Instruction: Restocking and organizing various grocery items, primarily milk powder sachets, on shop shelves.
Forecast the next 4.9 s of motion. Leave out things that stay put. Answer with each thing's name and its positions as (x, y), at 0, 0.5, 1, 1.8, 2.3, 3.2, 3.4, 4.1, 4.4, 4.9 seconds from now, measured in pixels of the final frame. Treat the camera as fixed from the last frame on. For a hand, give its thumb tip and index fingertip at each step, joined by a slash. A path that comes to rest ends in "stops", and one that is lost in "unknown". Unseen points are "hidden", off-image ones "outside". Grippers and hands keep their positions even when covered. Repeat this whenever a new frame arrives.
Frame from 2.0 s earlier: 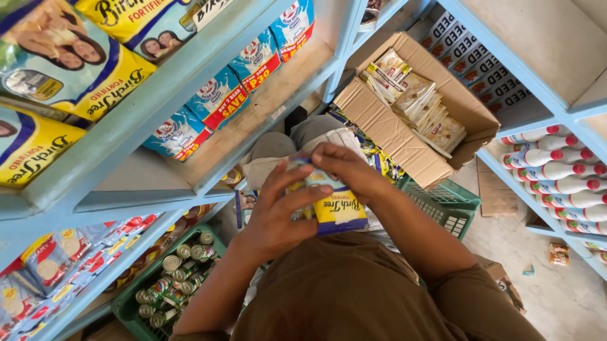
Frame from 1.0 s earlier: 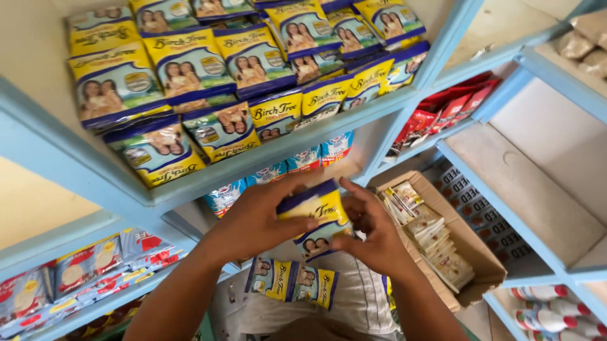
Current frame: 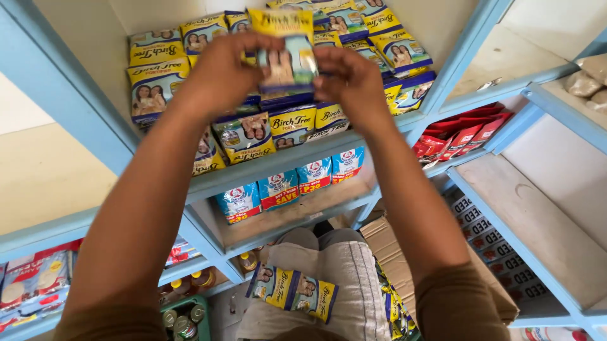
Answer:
yellow Birch Tree milk powder twin sachet: (285, 52) (256, 7) (263, 7) (267, 23) (255, 9) stops
yellow Birch Tree milk powder twin sachet: (292, 291) (292, 291) (292, 291) (292, 291) (290, 273) (320, 206) (322, 205) (311, 198) (321, 205) (316, 217)
left hand: (266, 74)/(281, 48) (246, 20)/outside (259, 5)/outside (270, 12)/outside (337, 207)/(342, 185) (316, 219)/(315, 215) (315, 213)/(314, 211) (314, 217)/(301, 202) (320, 223)/(315, 208) (315, 223)/(314, 213)
right hand: (317, 81)/(318, 54) (288, 22)/(278, 7) (275, 19)/(275, 10) (315, 3)/outside (310, 283)/(315, 267) (323, 233)/(325, 206) (331, 228)/(336, 206) (332, 224)/(339, 216) (331, 222)/(338, 216) (326, 214)/(327, 211)

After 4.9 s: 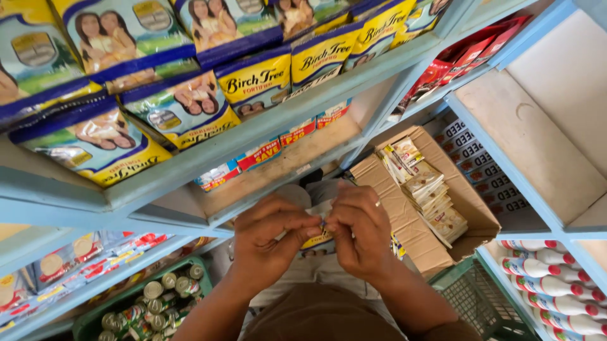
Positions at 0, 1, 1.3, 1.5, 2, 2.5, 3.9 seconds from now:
yellow Birch Tree milk powder twin sachet: (319, 232) outside outside outside outside hidden hidden
right hand: (328, 214)/(331, 214) outside outside outside outside outside (366, 225)/(370, 213)

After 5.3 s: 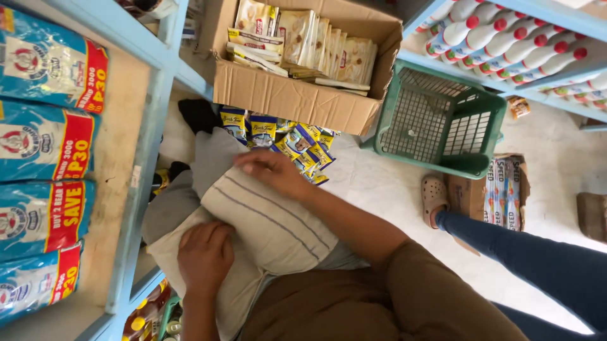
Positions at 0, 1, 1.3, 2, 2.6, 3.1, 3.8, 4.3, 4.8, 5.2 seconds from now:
yellow Birch Tree milk powder twin sachet: hidden (299, 132) (283, 140) (249, 321) outside outside outside (204, 311) outside outside
yellow Birch Tree milk powder twin sachet: hidden (291, 150) (283, 156) (260, 334) outside outside outside (198, 326) (222, 321) (222, 321)
left hand: (225, 237)/(229, 229) (215, 235)/(217, 225) (215, 240)/(219, 231) outside outside outside outside outside/(230, 325) outside outside
right hand: (249, 171)/(241, 164) (307, 138)/(314, 131) (304, 144)/(310, 137) outside outside outside outside (190, 277)/(189, 276) outside/(189, 335) outside

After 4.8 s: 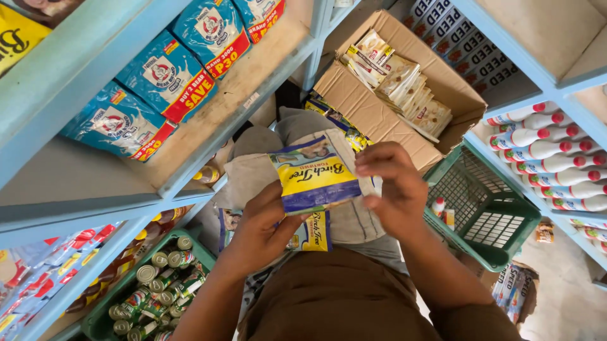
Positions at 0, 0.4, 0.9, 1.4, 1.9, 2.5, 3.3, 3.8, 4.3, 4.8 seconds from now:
yellow Birch Tree milk powder twin sachet: (316, 173) (303, 179) (292, 178) (276, 181) (256, 176) (269, 222) (273, 237) (236, 262) hidden hidden
left hand: (305, 216)/(312, 202) (300, 222)/(309, 206) (286, 204)/(288, 190) (269, 203)/(262, 187) (255, 213)/(247, 206) (269, 212)/(257, 208) (242, 230)/(249, 231) (190, 268)/(158, 279) unknown
right hand: (380, 190)/(368, 167) (323, 212)/(324, 184) (320, 197)/(336, 151) (303, 199)/(304, 176) (295, 200)/(297, 191) (274, 218)/(272, 198) (305, 251)/(310, 241) (268, 254)/(254, 229) (63, 72)/outside unknown

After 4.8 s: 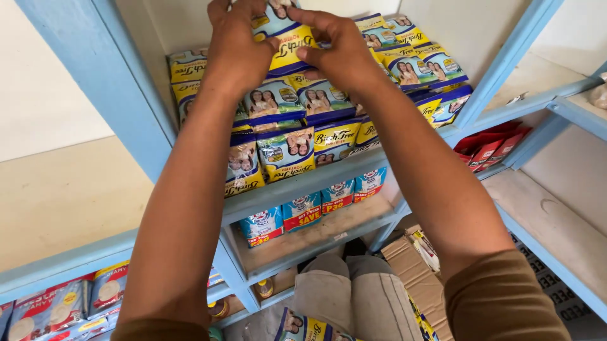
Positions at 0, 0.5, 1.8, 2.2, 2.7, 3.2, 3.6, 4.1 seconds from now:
yellow Birch Tree milk powder twin sachet: (286, 40) (331, 73) stops
yellow Birch Tree milk powder twin sachet: (311, 329) (311, 329) hidden (352, 312) (354, 254) (361, 265) (362, 261) (347, 251)
left hand: (275, 40)/(259, 5) (318, 68)/(314, 59) (345, 313)/(359, 306) (346, 315)/(344, 277) (361, 271)/(340, 234) (364, 275)/(344, 239) (347, 263)/(331, 239) (340, 264)/(338, 245)
right hand: (298, 52)/(289, 12) (330, 78)/(323, 62) (356, 299)/(353, 294) (362, 306)/(360, 300) (373, 267)/(383, 249) (373, 269)/(379, 247) (374, 258)/(387, 236) (362, 258)/(374, 226)

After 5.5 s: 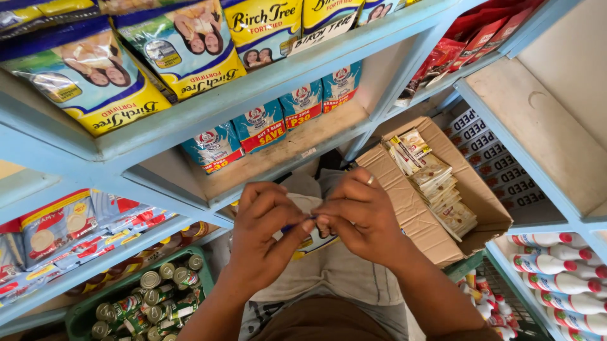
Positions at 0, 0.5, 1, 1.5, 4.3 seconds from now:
yellow Birch Tree milk powder twin sachet: (308, 237) (307, 243) (309, 188) outside hidden
left hand: (310, 224)/(302, 220) (288, 224)/(284, 218) (296, 237)/(281, 182) outside outside
right hand: (320, 215)/(318, 211) (333, 260)/(337, 178) (332, 200)/(351, 159) (313, 224)/(316, 182) (296, 211)/(297, 197)

